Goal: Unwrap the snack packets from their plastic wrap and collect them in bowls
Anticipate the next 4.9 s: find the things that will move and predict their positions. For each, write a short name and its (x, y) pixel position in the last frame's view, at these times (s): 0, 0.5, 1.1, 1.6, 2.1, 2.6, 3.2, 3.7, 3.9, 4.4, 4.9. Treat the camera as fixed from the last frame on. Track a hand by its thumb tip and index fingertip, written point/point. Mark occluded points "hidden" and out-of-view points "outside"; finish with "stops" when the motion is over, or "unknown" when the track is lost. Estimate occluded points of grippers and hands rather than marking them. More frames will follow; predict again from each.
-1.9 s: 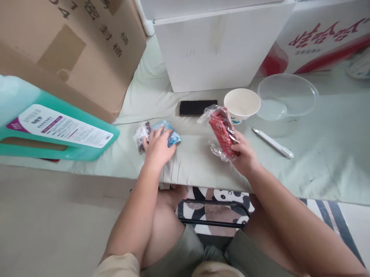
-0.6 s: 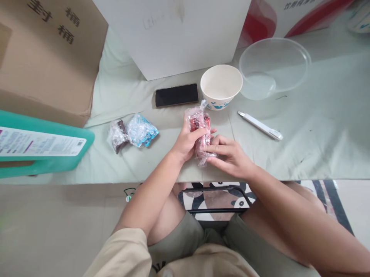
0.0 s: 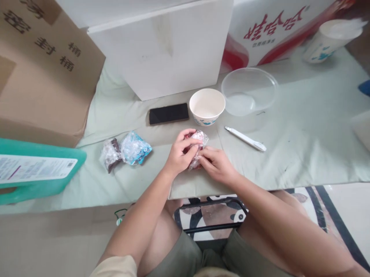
red snack packets: (197, 148) (201, 148) (207, 147) (196, 148) (191, 148) (190, 149) (183, 145) (167, 138) (186, 144) (197, 152) (200, 152)
clear plastic wrap: (197, 147) (201, 147) (206, 146) (197, 144) (193, 144) (192, 144) (184, 139) (169, 134) (190, 141) (197, 148) (200, 150)
white utility knife: (246, 139) (245, 138) (233, 133) (223, 141) (202, 151) (202, 151) (200, 157) (209, 159) (232, 143) (250, 145) (250, 145)
left hand: (196, 145)/(201, 143) (203, 149)/(204, 139) (209, 150)/(209, 148) (201, 147)/(198, 147) (194, 144)/(192, 144) (194, 140)/(184, 131) (185, 137)/(170, 129) (159, 128)/(152, 128) (181, 136)/(171, 129) (189, 144)/(188, 143) (188, 145)/(184, 135)
right hand: (198, 156)/(198, 164) (229, 138)/(226, 133) (231, 140)/(228, 135) (219, 148)/(210, 148) (203, 155)/(198, 157) (203, 153)/(200, 160) (201, 158)/(202, 168) (215, 159)/(214, 165) (238, 146)/(236, 146) (215, 155)/(210, 150) (223, 149)/(216, 150)

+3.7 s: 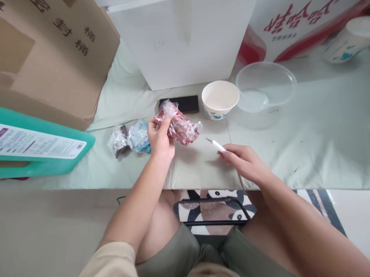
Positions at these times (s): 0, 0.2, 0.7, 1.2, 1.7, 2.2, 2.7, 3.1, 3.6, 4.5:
red snack packets: (178, 125) (197, 133) (207, 142) (210, 142) (213, 142) (212, 144) (212, 144) (212, 144) (212, 144) (206, 145)
clear plastic wrap: (179, 123) (200, 132) (206, 139) (207, 142) (204, 140) (203, 141) (202, 149) (206, 151) (206, 149) (197, 160)
white utility knife: (221, 148) (244, 137) (264, 135) stops
left hand: (170, 115)/(162, 116) (191, 125)/(181, 118) (198, 135)/(196, 134) (197, 136)/(193, 125) (180, 129)/(178, 128) (184, 138)/(183, 129) (180, 128)/(178, 127) (183, 138)/(183, 138) (181, 127)/(179, 128) (185, 130)/(188, 130)
right hand: (223, 151)/(221, 158) (248, 141)/(245, 142) (224, 148)/(219, 142) (232, 142)/(226, 142) (252, 148)/(237, 151) (224, 161)/(213, 154) (230, 175)/(215, 175) (224, 178)/(212, 169) (218, 182)/(204, 181) (208, 156)/(201, 132)

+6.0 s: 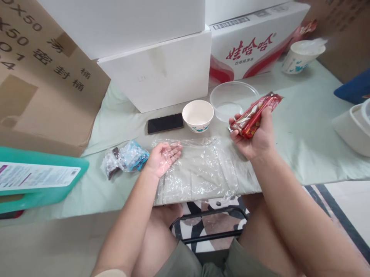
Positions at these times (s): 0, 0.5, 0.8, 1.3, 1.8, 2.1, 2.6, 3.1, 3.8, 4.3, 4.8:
red snack packets: (256, 115) (255, 98) (237, 102) stops
clear plastic wrap: (195, 169) (195, 169) (195, 169) (195, 169) (192, 177) (195, 186) (193, 166) (197, 167) (198, 162) (200, 148) (204, 148)
left hand: (169, 146)/(168, 146) (169, 146)/(169, 146) (169, 147)/(169, 146) (170, 148)/(169, 148) (150, 162)/(155, 165) (155, 154)/(155, 157) (171, 145)/(170, 144) (170, 151)/(169, 141) (160, 137)/(162, 138) (177, 150)/(173, 146) (170, 143)/(167, 141)
right hand: (261, 103)/(243, 110) (247, 102)/(251, 99) (266, 95)/(257, 92) (245, 121)/(244, 115) (200, 158)/(202, 132) (199, 149)/(199, 148) (217, 134)/(219, 129) (231, 131)/(233, 127) (221, 136)/(227, 126) (232, 130)/(230, 127) (229, 141)/(226, 154)

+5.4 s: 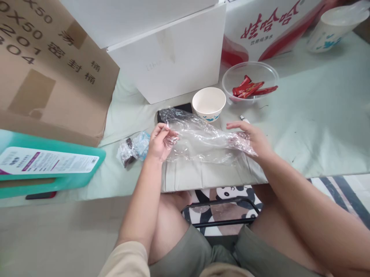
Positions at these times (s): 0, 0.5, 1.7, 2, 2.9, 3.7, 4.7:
clear plastic wrap: (205, 140) (209, 143) (208, 141) (206, 139) (216, 178) (201, 152) (200, 149)
left hand: (172, 128)/(166, 130) (175, 131)/(173, 124) (178, 135)/(173, 134) (174, 134)/(172, 127) (188, 163)/(198, 140) (200, 143)/(199, 134) (192, 139)/(195, 132)
right hand: (230, 137)/(229, 128) (231, 132)/(235, 126) (235, 127)/(236, 120) (236, 135)/(232, 117) (214, 164)/(209, 160) (207, 145)/(209, 149) (211, 142)/(210, 139)

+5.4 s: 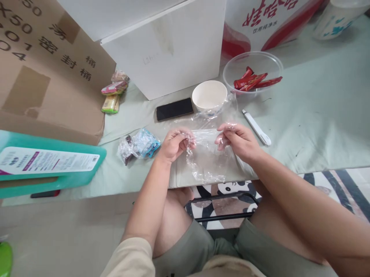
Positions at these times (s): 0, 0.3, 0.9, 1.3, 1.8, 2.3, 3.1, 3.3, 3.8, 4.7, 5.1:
clear plastic wrap: (208, 140) (206, 149) (205, 138) (203, 132) (208, 137) (205, 138) (208, 132) (209, 148) (211, 146) (211, 134) (203, 80)
left hand: (191, 135)/(189, 137) (187, 136)/(190, 137) (192, 134)/(189, 129) (191, 134)/(193, 125) (202, 140)/(202, 136) (198, 136)/(196, 133) (194, 140)/(193, 131) (193, 144)/(199, 136) (209, 143)/(211, 130) (214, 136)/(209, 136) (199, 93)/(203, 86)
right hand: (219, 129)/(216, 131) (219, 134)/(225, 137) (215, 135)/(223, 117) (220, 132)/(225, 110) (213, 136)/(213, 129) (215, 133)/(210, 131) (222, 130)/(226, 119) (221, 132)/(218, 129) (210, 149)/(210, 152) (219, 131)/(218, 133) (227, 132)/(224, 134)

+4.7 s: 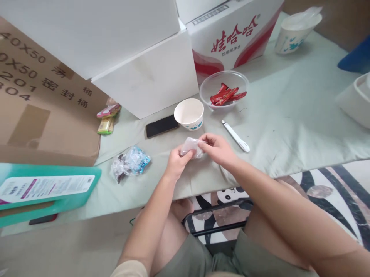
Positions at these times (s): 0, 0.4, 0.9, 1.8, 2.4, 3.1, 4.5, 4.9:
clear plastic wrap: (193, 148) (180, 102) (185, 110) (193, 121) stops
blue snack packets in plastic wrap: (138, 161) (138, 161) (138, 161) (138, 161) (158, 158) (191, 153) (189, 157) (185, 149)
left hand: (195, 150)/(193, 149) (177, 113)/(180, 107) (196, 125)/(202, 125) unknown
right hand: (196, 145)/(198, 147) (204, 145)/(203, 147) (203, 143)/(202, 146) (191, 150)/(191, 153) (191, 153)/(191, 156) (192, 154)/(192, 145) (192, 159)/(185, 156) (190, 164)/(183, 159)

